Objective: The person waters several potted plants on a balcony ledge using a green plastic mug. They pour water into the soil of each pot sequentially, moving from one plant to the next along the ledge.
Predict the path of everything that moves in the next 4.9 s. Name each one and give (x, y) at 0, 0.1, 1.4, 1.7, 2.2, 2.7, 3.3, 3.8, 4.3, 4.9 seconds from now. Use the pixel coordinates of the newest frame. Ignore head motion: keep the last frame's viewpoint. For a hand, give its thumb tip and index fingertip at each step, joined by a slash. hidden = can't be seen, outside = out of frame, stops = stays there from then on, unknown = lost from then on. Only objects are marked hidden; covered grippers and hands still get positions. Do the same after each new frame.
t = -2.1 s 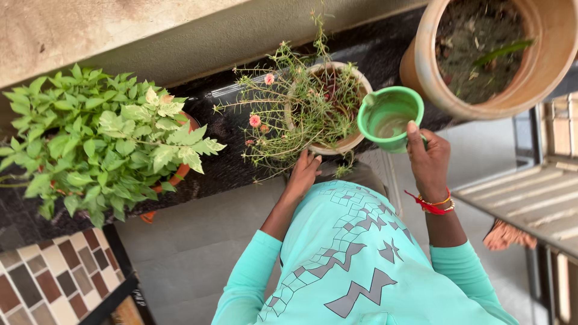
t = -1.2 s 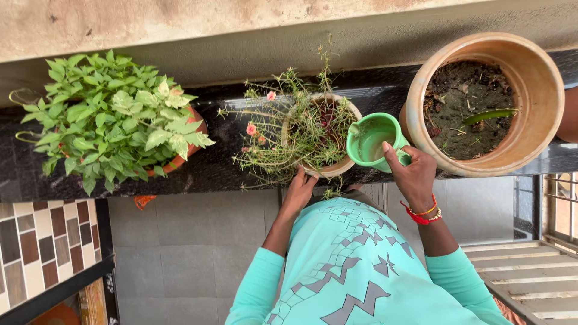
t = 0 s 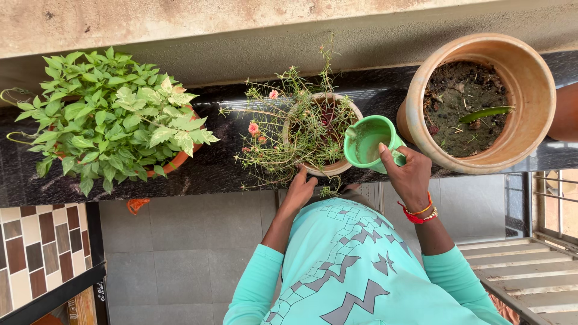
right hand: (381, 148)/(385, 153) (380, 147)/(383, 153) (374, 145)/(383, 152) (371, 145)/(382, 155) (373, 145)/(382, 156) (372, 146)/(382, 156) stops

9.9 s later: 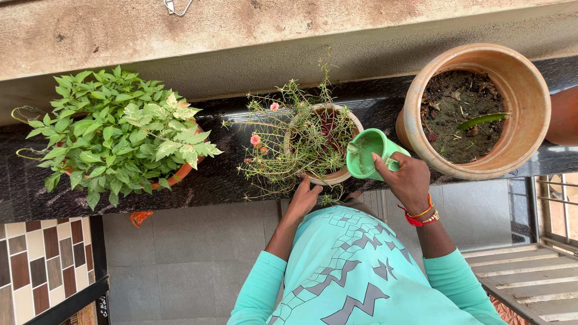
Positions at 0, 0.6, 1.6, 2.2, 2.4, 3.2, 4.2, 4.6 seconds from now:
green plastic mug: (373, 154) (371, 155) (372, 154) (370, 155) (371, 154) (371, 154) (374, 149) (374, 143)
right hand: (373, 158)/(383, 167) (373, 158)/(381, 167) (373, 158)/(384, 167) (372, 157)/(382, 166) (374, 156)/(381, 162) (373, 156)/(381, 163) (377, 151)/(384, 157) (372, 142)/(386, 152)

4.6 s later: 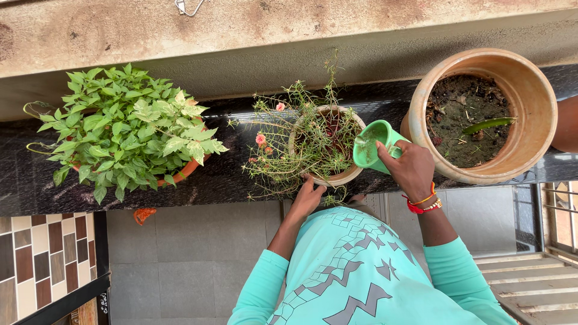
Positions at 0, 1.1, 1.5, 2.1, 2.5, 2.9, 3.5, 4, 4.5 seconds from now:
green plastic mug: (378, 146) (371, 149) (371, 149) (363, 154) (375, 155) (379, 178) (367, 184) (364, 176) (372, 169)
right hand: (377, 145)/(390, 155) (367, 151)/(386, 159) (375, 149)/(384, 154) (357, 157)/(381, 168) (385, 155)/(393, 167) (390, 181)/(397, 189) (371, 186)/(378, 193) (368, 176)/(375, 182) (372, 172)/(383, 179)

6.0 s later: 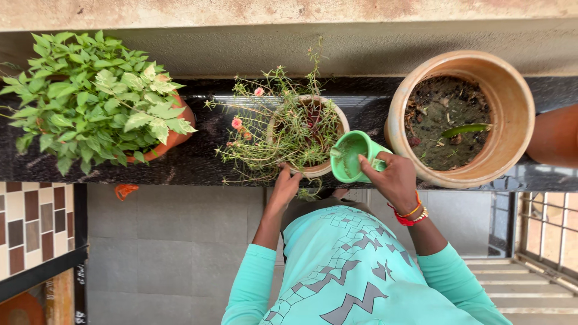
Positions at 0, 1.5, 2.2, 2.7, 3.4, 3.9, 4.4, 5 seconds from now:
green plastic mug: (357, 157) (339, 158) (387, 171) (464, 178) (529, 172) (530, 163) stops
left hand: (299, 173)/(289, 163) (291, 177)/(285, 170) (298, 168)/(270, 157) (383, 172)/(367, 141) (416, 174)/(396, 145) (414, 175)/(393, 145) (409, 169)/(394, 146) (406, 162)/(381, 128)
right hand: (360, 160)/(368, 165) (333, 162)/(353, 175) (403, 176)/(411, 193) (483, 185)/(490, 206) (547, 175)/(551, 195) (547, 162)/(550, 177) (547, 160)/(550, 172) (550, 162)/(556, 181)

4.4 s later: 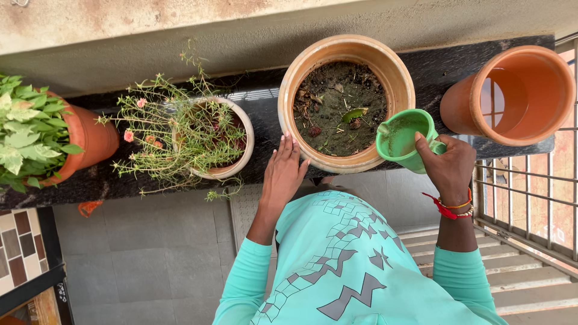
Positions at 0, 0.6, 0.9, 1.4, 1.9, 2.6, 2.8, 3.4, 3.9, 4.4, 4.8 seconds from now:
left hand: (308, 159)/(293, 139) (302, 153)/(274, 123) (307, 151)/(273, 124) (306, 151)/(270, 126) (307, 151)/(274, 126) stops
right hand: (416, 137)/(424, 148) (420, 138)/(430, 155) (416, 139)/(425, 153) (418, 129)/(428, 142) (413, 128)/(423, 136) stops

